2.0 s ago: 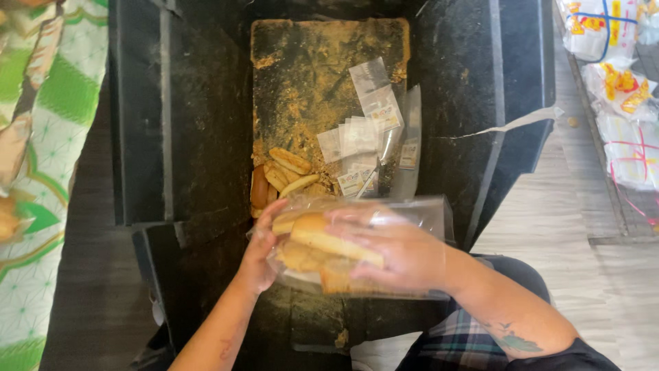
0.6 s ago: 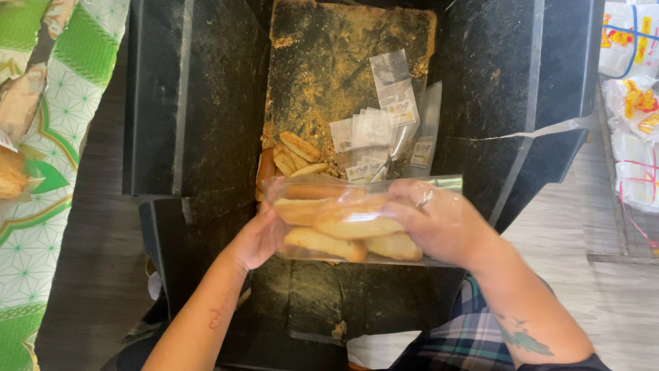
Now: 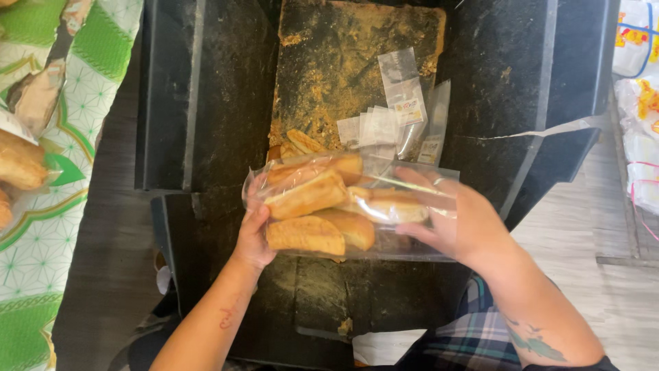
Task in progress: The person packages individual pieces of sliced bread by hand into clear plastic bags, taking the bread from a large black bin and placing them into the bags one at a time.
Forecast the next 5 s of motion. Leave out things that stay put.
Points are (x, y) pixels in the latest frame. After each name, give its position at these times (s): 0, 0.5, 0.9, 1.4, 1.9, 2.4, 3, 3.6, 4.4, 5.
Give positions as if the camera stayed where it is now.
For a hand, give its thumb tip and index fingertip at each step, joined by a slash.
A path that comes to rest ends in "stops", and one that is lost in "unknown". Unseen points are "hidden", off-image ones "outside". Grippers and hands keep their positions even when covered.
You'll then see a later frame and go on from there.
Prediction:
clear plastic bag of bread slices: (345, 209) (362, 234) (357, 234) (384, 239) (393, 230) (379, 239) (369, 232) (369, 230) (353, 230) (337, 253)
left hand: (266, 208)/(271, 173) (282, 242)/(275, 170) (272, 225)/(281, 168) (291, 213)/(319, 212) (288, 208)/(341, 234) (285, 291)/(287, 193) (261, 208)/(300, 211) (287, 226)/(300, 197) (287, 216)/(288, 196) (275, 207)/(302, 203)
right hand: (398, 234)/(388, 189) (380, 244)/(372, 208) (373, 242)/(370, 176) (390, 239)/(394, 202) (400, 256)/(373, 201) (389, 208)/(381, 208) (370, 247)/(356, 213) (355, 212)/(358, 206) (377, 260)/(360, 224) (438, 302)/(437, 287)

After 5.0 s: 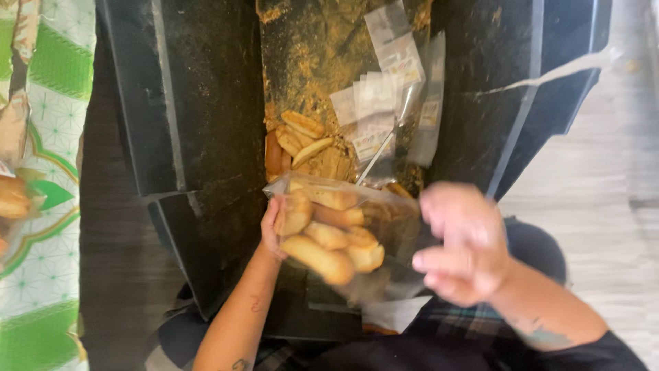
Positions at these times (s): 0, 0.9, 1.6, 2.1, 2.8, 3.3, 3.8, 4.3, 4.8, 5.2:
clear plastic bag of bread slices: (340, 235) (359, 231) (351, 235) (354, 245) (355, 246) stops
left hand: (273, 196)/(300, 190) (287, 210)/(312, 198) (282, 211)/(305, 202) (289, 214)/(309, 210) (291, 212)/(310, 211) (295, 213)/(315, 212) stops
right hand: (414, 271)/(413, 257) (370, 222)/(357, 191) (357, 252)/(327, 199) (350, 264)/(321, 212) (362, 240)/(327, 211) (351, 240)/(327, 207) (346, 235)/(333, 206) (364, 240)/(326, 207) stops

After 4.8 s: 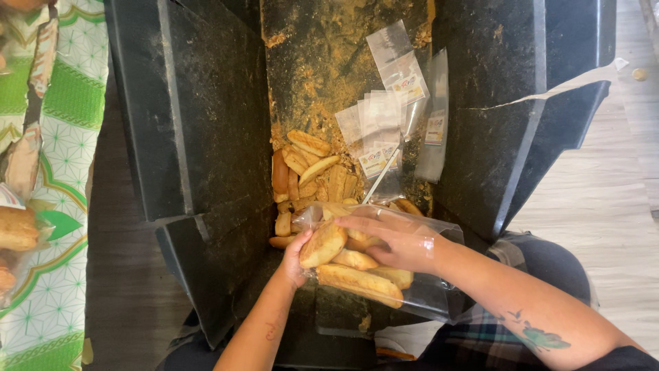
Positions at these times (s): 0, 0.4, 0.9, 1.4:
clear plastic bag of bread slices: (373, 260) (371, 260) (366, 268) (361, 288)
left hand: (309, 230)/(328, 227) (307, 230)/(326, 226) (302, 230)/(324, 227) (289, 235)/(325, 238)
right hand: (371, 253)/(337, 221) (373, 254)/(337, 223) (376, 270)/(335, 225) (389, 299)/(341, 247)

